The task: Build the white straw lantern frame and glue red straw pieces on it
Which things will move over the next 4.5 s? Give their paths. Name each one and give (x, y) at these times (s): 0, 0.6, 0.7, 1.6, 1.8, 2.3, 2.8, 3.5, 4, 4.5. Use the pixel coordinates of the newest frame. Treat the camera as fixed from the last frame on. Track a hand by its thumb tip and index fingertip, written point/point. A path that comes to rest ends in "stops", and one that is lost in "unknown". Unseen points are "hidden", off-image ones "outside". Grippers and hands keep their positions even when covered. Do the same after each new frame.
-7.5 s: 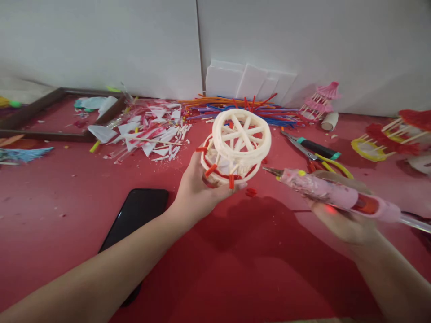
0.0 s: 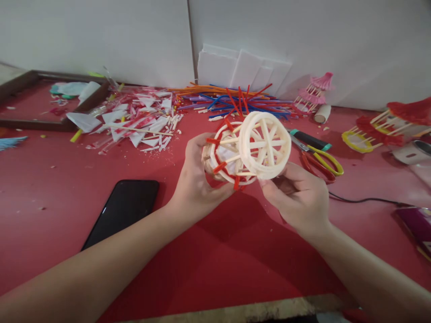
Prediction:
white straw lantern frame: (249, 151) (250, 147) (250, 147) (251, 148) (250, 147) (252, 147) (252, 149) (227, 134) (244, 146) (247, 149)
short red straw piece: hidden (260, 177) (260, 177) (259, 176) (259, 176) (259, 175) (258, 176) (241, 151) (252, 174) (254, 178)
left hand: (249, 189)/(221, 142) (243, 186)/(220, 145) (244, 188)/(220, 145) (244, 186)/(221, 145) (244, 186)/(221, 146) (247, 189)/(224, 145) (248, 190)/(223, 146) (237, 165)/(218, 141) (243, 184)/(226, 146) (244, 186)/(227, 147)
right hand: (261, 181)/(263, 185) (267, 188)/(264, 184) (266, 188)/(264, 183) (266, 184)/(265, 187) (264, 185)/(265, 182) (268, 184)/(262, 184) (265, 186)/(259, 184) (249, 185)/(246, 190) (280, 170)/(276, 165) (275, 174)/(269, 170)

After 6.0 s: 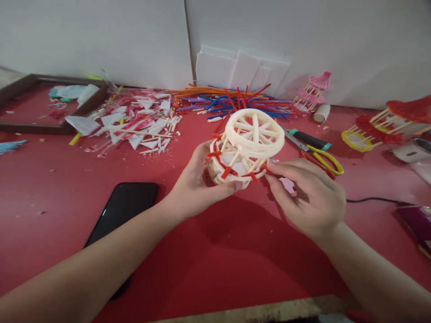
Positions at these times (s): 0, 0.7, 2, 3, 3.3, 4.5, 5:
white straw lantern frame: (246, 147) (247, 149) (240, 150) (221, 135) (223, 136) (227, 139) (226, 138)
pink hot glue gun: (287, 183) (287, 183) (287, 183) (305, 188) (310, 189) (311, 187) (314, 187)
short red straw piece: (253, 177) (253, 178) (213, 178) (196, 162) (197, 163) (201, 164) (200, 164)
short red straw piece: (264, 166) (265, 167) (239, 188) (218, 172) (219, 173) stops
left hand: (243, 185)/(228, 149) (245, 186)/(228, 150) (262, 214)/(251, 163) (234, 169)/(210, 136) (235, 169)/(209, 133) (236, 172)/(211, 140) (236, 172)/(210, 139)
right hand: (273, 178)/(267, 169) (273, 181)/(266, 180) (263, 199)/(249, 194) unknown

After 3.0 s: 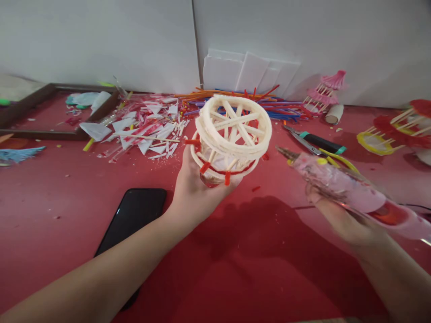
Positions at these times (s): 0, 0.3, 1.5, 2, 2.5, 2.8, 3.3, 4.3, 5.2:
white straw lantern frame: (230, 140) (232, 142) (237, 145) (236, 143) (231, 140) (215, 133) (223, 135) (258, 160) (252, 152)
pink hot glue gun: (322, 197) (328, 199) (329, 197) (332, 196) (313, 180) (305, 174) stops
short red straw piece: (205, 168) (206, 169) (210, 170) (209, 170) (205, 167) (194, 155) (201, 158) (228, 183) (220, 172)
short red straw piece: (228, 179) (229, 180) (231, 183) (231, 182) (228, 178) (216, 162) (222, 167) (247, 197) (241, 188)
short red straw piece: (256, 188) (256, 188) (256, 188) (256, 188) (256, 188) (256, 188) (256, 188) hidden (269, 183)
left hand: (244, 175)/(219, 141) (246, 176)/(219, 139) (246, 179)/(220, 145) (246, 178)/(219, 144) (242, 175)/(217, 141) (241, 169)/(211, 132) (244, 173)/(218, 137) (265, 201)/(236, 148) (255, 196)/(234, 148)

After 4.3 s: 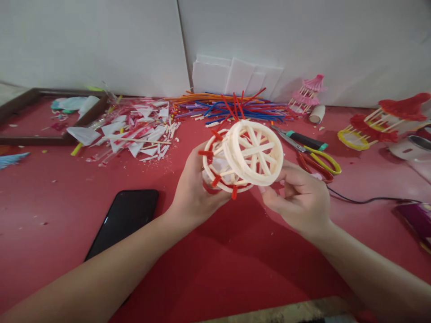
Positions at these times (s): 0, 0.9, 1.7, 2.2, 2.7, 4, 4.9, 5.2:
white straw lantern frame: (244, 158) (238, 151) (243, 156) (242, 157) (245, 157) (247, 169) (231, 184) (222, 182)
short red straw piece: (216, 180) (210, 171) (214, 174) (213, 175) (214, 176) hidden hidden hidden
short red straw piece: (234, 193) (229, 185) (232, 190) (231, 191) (232, 194) hidden hidden hidden
left hand: (251, 195)/(223, 147) (243, 192)/(222, 148) (246, 194)/(228, 155) (243, 194)/(226, 149) (242, 198)/(230, 151) (233, 205)/(235, 156) (151, 210)/(133, 178) (157, 215)/(152, 185)
right hand: (262, 187)/(265, 191) (260, 189)/(261, 179) (263, 190)/(256, 193) (261, 190)/(253, 192) (261, 197)/(260, 193) (262, 187)/(258, 192) (249, 196)/(250, 204) (242, 194)/(240, 197)

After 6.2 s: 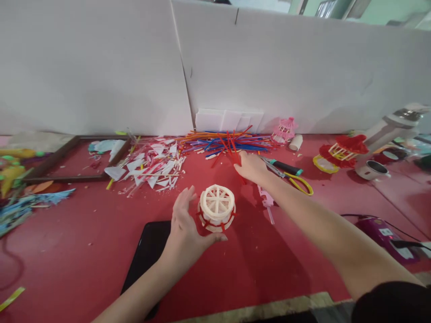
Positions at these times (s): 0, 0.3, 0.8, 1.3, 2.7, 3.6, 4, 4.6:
white straw lantern frame: (217, 208) (218, 209) (209, 177) (211, 173) stops
bunch of long red straws: (232, 148) (231, 146) (252, 135) (205, 243) (201, 254) (202, 249) (203, 251) (195, 258)
left hand: (224, 234)/(190, 193) (215, 229)/(194, 196) (213, 193)/(190, 168) (210, 202)/(215, 207) (229, 210)/(230, 222) (230, 208)/(231, 221) (228, 210)/(235, 221) (231, 210)/(226, 227)
right hand: (236, 162)/(239, 156) (230, 164)/(235, 158) (256, 160)/(253, 148) (247, 216)/(232, 216) (231, 198)/(226, 195) (231, 206)/(224, 196) (233, 202)/(231, 201) (232, 207)/(228, 206)

